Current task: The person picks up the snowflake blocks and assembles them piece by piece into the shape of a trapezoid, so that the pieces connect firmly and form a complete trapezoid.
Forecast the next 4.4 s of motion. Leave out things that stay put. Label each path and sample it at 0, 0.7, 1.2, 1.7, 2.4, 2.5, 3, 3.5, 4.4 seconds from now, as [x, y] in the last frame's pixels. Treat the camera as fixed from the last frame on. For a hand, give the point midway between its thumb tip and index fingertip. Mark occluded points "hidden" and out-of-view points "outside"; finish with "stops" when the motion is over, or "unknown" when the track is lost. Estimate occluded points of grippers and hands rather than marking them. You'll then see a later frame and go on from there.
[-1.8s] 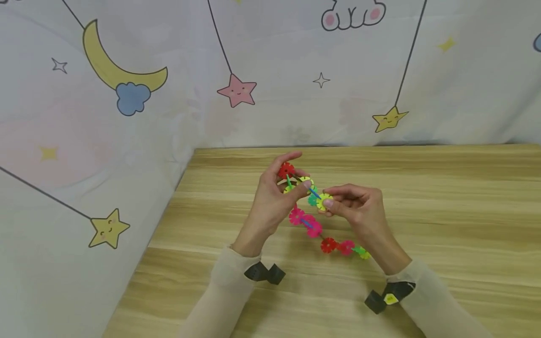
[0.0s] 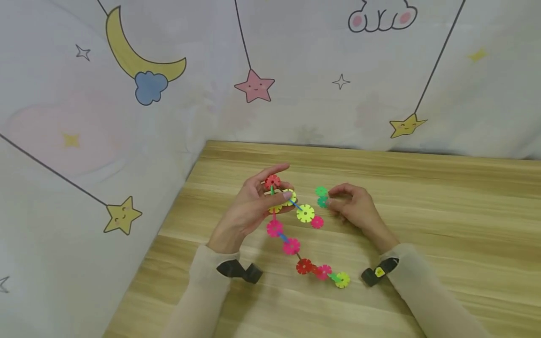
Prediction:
multicolored snowflake block chain: [276, 229] [282, 232] [283, 231] [284, 230] [290, 231] [291, 230] [294, 230] [297, 231] [292, 235]
dark green snowflake block: [323, 202] [325, 209] [331, 210] [334, 214] [333, 213] [333, 212] [333, 211] [336, 208] [338, 209]
right hand: [322, 198] [320, 207] [327, 210] [330, 214] [330, 217] [330, 217] [329, 218] [331, 215] [333, 217]

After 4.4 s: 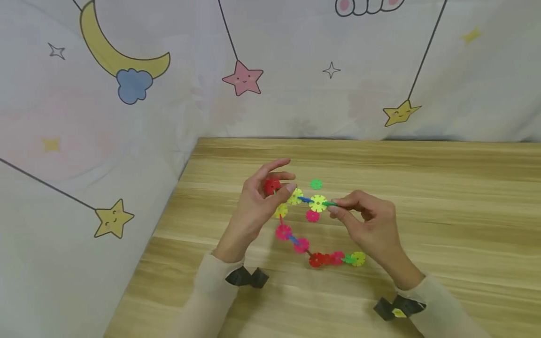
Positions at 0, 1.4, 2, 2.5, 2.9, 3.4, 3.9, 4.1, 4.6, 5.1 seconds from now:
multicolored snowflake block chain: [285, 232] [293, 263] [288, 262] [289, 263] [291, 261] stops
dark green snowflake block: [330, 204] [316, 219] [311, 219] [311, 219] [312, 217] [313, 219] stops
light green snowflake block: [316, 184] [316, 184] [316, 184] [319, 187] [333, 192] [334, 209] [332, 215] [329, 216] [330, 218] [326, 216]
left hand: [287, 174] [309, 214] [304, 206] stops
right hand: [326, 211] [331, 198] [312, 182] [312, 184] [324, 190] [328, 207] [326, 213] [324, 215] [324, 216] [323, 206]

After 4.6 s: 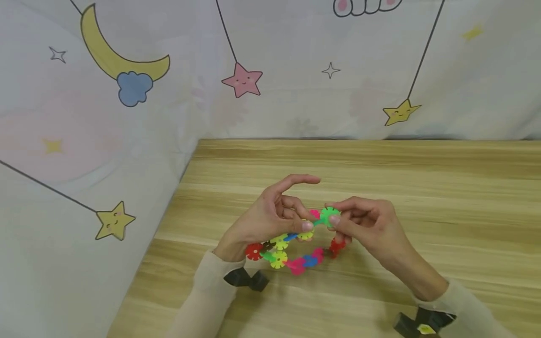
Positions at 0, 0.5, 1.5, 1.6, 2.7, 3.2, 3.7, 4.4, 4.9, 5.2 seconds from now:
dark green snowflake block: [318, 223] [316, 222] [309, 219] [310, 219] [309, 218] [311, 220] [311, 223] [314, 227] [313, 225] [308, 227]
light green snowflake block: [330, 218] [326, 216] [321, 212] [321, 212] [320, 211] [322, 213] [322, 216] [324, 221] [324, 219] [319, 222]
pink snowflake block: [314, 215] [314, 215] hidden hidden [336, 202] [335, 206] [334, 209] [335, 214] [335, 212] [330, 215]
left hand: [310, 203] [307, 204] [301, 201] [302, 201] [303, 201] [303, 202] [304, 204] [307, 207] [307, 208] [309, 215]
right hand: [324, 216] [323, 206] [306, 213] [310, 211] [331, 202] [335, 203] [337, 205] [337, 210] [335, 209] [328, 213]

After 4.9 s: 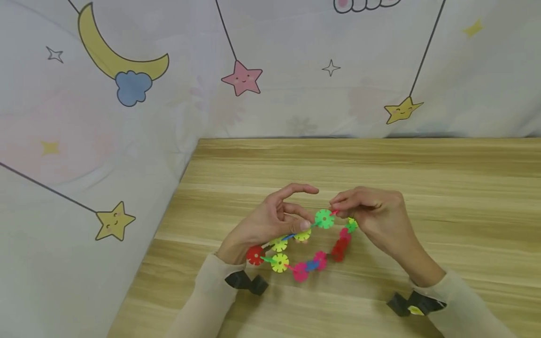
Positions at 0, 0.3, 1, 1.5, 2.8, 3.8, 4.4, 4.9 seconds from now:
multicolored snowflake block chain: [294, 268] [291, 271] [297, 271] [301, 272] [301, 269] [307, 277] [312, 287] [316, 292]
pink snowflake block: [336, 212] [331, 215] [329, 215] [330, 215] [326, 205] [330, 208] [337, 211] [339, 214]
left hand: [308, 207] [309, 215] [311, 212] [312, 210] [309, 204] [316, 206] [322, 209] [324, 210]
right hand: [335, 209] [329, 213] [332, 211] [334, 211] [338, 197] [348, 191] [347, 192] [343, 196]

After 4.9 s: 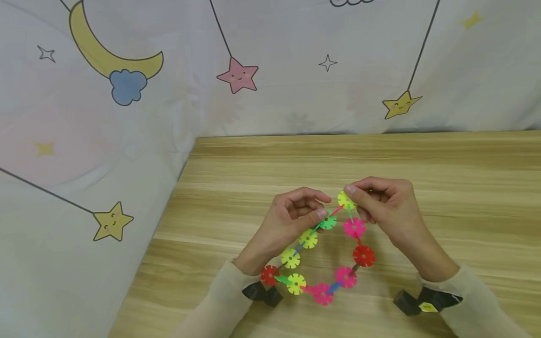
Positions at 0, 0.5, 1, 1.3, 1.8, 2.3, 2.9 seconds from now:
multicolored snowflake block chain: [314, 290] [319, 289] [321, 280] [329, 270] [341, 259] [397, 251] [389, 246]
dark green snowflake block: [318, 229] [320, 230] [325, 225] [327, 218] [321, 211] [340, 232] [345, 264]
light green snowflake block: [327, 221] [329, 221] [333, 217] [335, 209] [323, 200] [333, 224] [333, 262]
pink snowflake block: [336, 211] [339, 210] [342, 206] [342, 197] [325, 187] [321, 216] [319, 263]
left hand: [322, 207] [322, 203] [325, 201] [325, 194] [309, 187] [294, 199] [324, 211]
right hand: [340, 193] [340, 193] [344, 190] [360, 182] [352, 223] [380, 206] [364, 212]

